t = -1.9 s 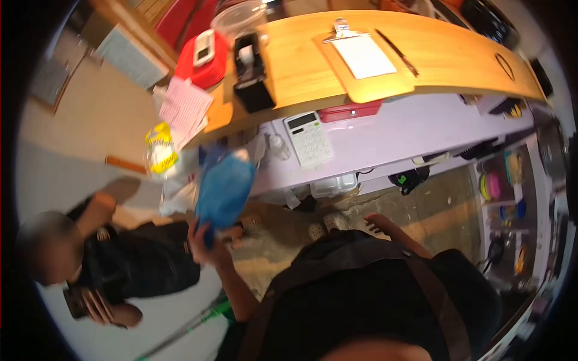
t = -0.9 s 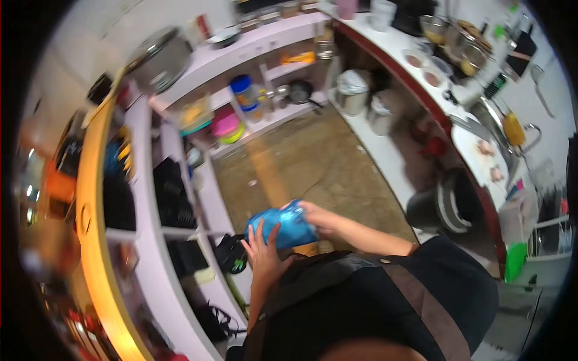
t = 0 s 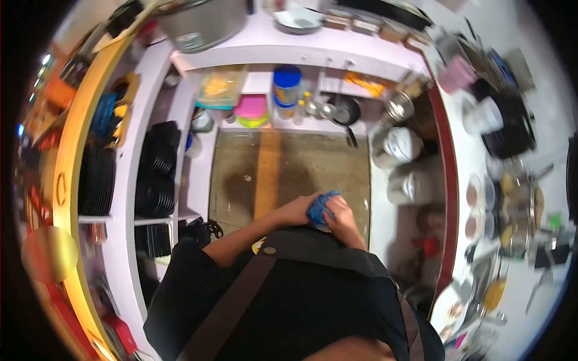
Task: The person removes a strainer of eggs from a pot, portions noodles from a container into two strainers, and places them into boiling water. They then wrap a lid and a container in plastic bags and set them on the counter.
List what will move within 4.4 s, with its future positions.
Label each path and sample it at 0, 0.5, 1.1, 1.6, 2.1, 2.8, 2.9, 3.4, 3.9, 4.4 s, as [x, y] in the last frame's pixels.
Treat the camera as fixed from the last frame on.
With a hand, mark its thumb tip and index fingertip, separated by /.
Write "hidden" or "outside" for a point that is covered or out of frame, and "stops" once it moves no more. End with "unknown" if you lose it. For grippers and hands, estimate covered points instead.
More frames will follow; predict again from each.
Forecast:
blue pack of plastic bags: [321, 208] [288, 189] [194, 125] [155, 122] [151, 119] [145, 37] [147, 41] [147, 57] stops
clear plastic bag: hidden hidden hidden [141, 108] [117, 97] [172, 42] [158, 58] [180, 86] [176, 138] [212, 183]
left hand: [316, 221]/[329, 192] [292, 205]/[292, 178] [196, 136]/[199, 127] [159, 130]/[159, 126] [154, 123]/[154, 120] [143, 44]/[141, 37] [146, 49]/[147, 40] [170, 81]/[168, 78] [168, 149]/[168, 146] [199, 178]/[200, 173]
right hand: [324, 212]/[326, 209] [297, 189]/[297, 188] [184, 113]/[186, 110] [145, 104]/[142, 105] [115, 90]/[119, 88] [193, 23]/[189, 23] [174, 38]/[170, 41] [193, 65]/[187, 68] [160, 115]/[159, 122] [213, 173]/[210, 172]

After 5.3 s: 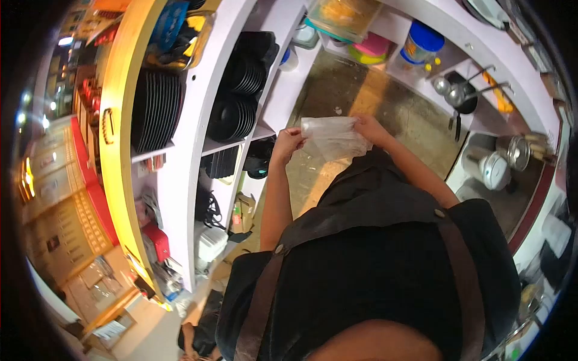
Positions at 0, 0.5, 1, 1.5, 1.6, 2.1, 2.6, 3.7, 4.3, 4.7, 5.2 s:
clear plastic bag: [332, 137] [361, 104] [386, 103] [404, 86] [393, 82] [389, 102] [371, 97] [388, 90] [400, 97] [330, 111] [271, 193]
left hand: [307, 134]/[308, 135] [328, 94]/[326, 99] [328, 88]/[328, 95] [320, 131]/[321, 139] [318, 122]/[320, 129] [314, 102]/[315, 104] [306, 73]/[308, 72] [296, 110]/[297, 110] [315, 94]/[315, 93] [331, 114]/[306, 92] [256, 195]/[260, 191]
right hand: [354, 127]/[350, 123] [380, 103]/[377, 101] [396, 91]/[398, 92] [414, 81]/[415, 81] [404, 75]/[405, 75] [404, 94]/[404, 94] [380, 97]/[383, 96] [396, 78]/[396, 75] [408, 97]/[408, 95] [322, 109]/[319, 110] [276, 176]/[277, 175]

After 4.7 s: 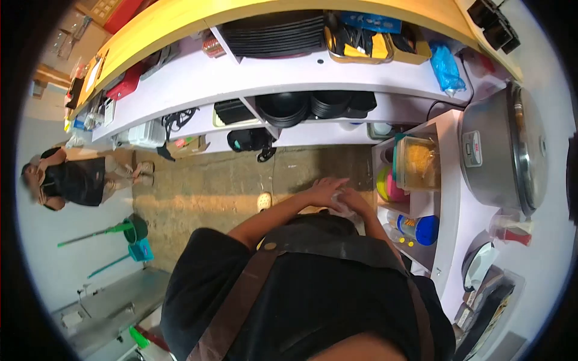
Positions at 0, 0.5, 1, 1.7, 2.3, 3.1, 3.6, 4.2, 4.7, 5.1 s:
clear plastic bag: [340, 204] [242, 188] [246, 185] [275, 214] [337, 262] [345, 261] [367, 249] [383, 183] [349, 136] [333, 124]
left hand: [339, 208]/[346, 178] [231, 174]/[236, 175] [231, 168]/[234, 170] [262, 197]/[264, 197] [320, 243]/[316, 247] [314, 244]/[311, 242] [328, 217]/[327, 213] [323, 126]/[324, 126] [312, 119]/[310, 119] [316, 122]/[310, 123]
right hand: [338, 197]/[334, 192] [263, 189]/[262, 187] [265, 197]/[265, 194] [302, 233]/[299, 226] [363, 271]/[362, 268] [372, 269]/[373, 268] [375, 250]/[377, 249] [386, 191]/[388, 189] [356, 107]/[350, 112] [348, 99]/[337, 105]

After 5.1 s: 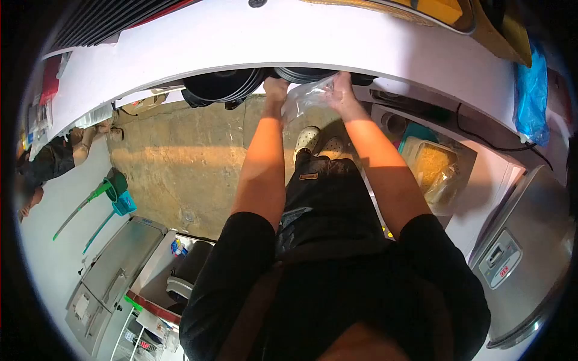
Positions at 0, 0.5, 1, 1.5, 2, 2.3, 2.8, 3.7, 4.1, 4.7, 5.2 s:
clear plastic bag: [309, 98] [315, 97] [319, 100] [324, 105] [328, 122] [374, 171] [390, 211] [196, 275] [200, 324] [231, 336] outside
small black plate: hidden hidden [289, 91] [293, 98] [288, 117] [366, 98] [370, 78] [230, 300] [220, 324] outside [293, 358]
left hand: [290, 78]/[282, 77] [298, 76]/[284, 70] [293, 93]/[282, 85] [290, 98]/[283, 89] [283, 120]/[281, 116] [358, 110]/[347, 100] [359, 55]/[355, 55] [210, 304]/[210, 295] [211, 332]/[210, 325] outside outside/[305, 360]
right hand: [342, 58]/[321, 64] [344, 52]/[331, 56] [350, 51]/[337, 49] [349, 47]/[336, 47] [359, 77]/[356, 77] [411, 161]/[406, 161] [427, 200]/[413, 196] [201, 282]/[197, 275] [193, 326]/[197, 322] [216, 340]/[218, 339] outside

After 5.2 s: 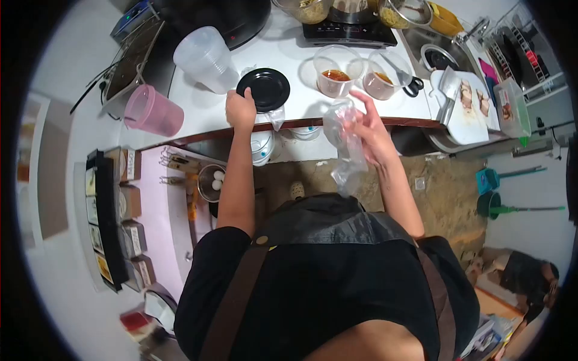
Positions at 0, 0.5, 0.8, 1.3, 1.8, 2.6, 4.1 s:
clear plastic bag: [345, 144] [303, 100] [297, 94] [314, 108] [323, 141] [252, 128] [298, 100]
small black plate: [263, 89] [261, 83] [261, 83] [261, 83] [261, 83] [261, 83] [325, 37]
crumpled clear plastic bag: [275, 116] [275, 116] [275, 116] [275, 116] [275, 116] [275, 116] [257, 72]
left hand: [249, 91]/[236, 95] [290, 93]/[290, 83] [276, 86]/[273, 87] [300, 108]/[301, 101] [286, 141]/[289, 146] [200, 134]/[201, 128] [285, 82]/[279, 74]
right hand: [345, 123]/[352, 95] [306, 78]/[299, 67] [341, 72]/[335, 75] [336, 101]/[337, 105] [363, 134]/[361, 138] [300, 91]/[306, 90] [347, 30]/[332, 24]

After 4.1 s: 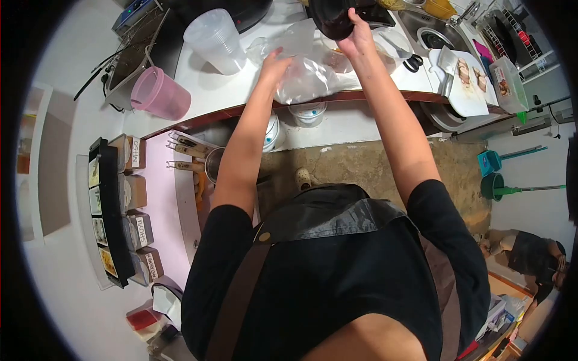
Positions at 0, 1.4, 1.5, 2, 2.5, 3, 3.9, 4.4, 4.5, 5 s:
clear plastic bag: [305, 77] [395, 109] [412, 114] [403, 109] [247, 115] [281, 70] stops
small black plate: [331, 14] [401, 152] [413, 154] [406, 112] [233, 101] [284, 62] stops
crumpled clear plastic bag: [266, 50] [306, 49] [306, 49] [286, 47] [272, 47] [267, 25] [225, 84] [235, 64] stops
left hand: [294, 58]/[287, 52] [405, 113]/[401, 117] [406, 131]/[399, 132] [373, 132]/[382, 139] [222, 106]/[221, 109] [258, 67]/[232, 45] [216, 81]/[212, 71] [294, 70]/[287, 64] [325, 86]/[322, 83] [331, 103]/[326, 100]
right hand: [351, 8]/[336, 3] [415, 127]/[416, 131] [432, 133]/[433, 138] [436, 120]/[429, 125] [291, 62]/[294, 43] [274, 7]/[273, 11] [415, 77]/[410, 75] [455, 77]/[453, 76] [451, 72]/[449, 71] [437, 61]/[434, 61]

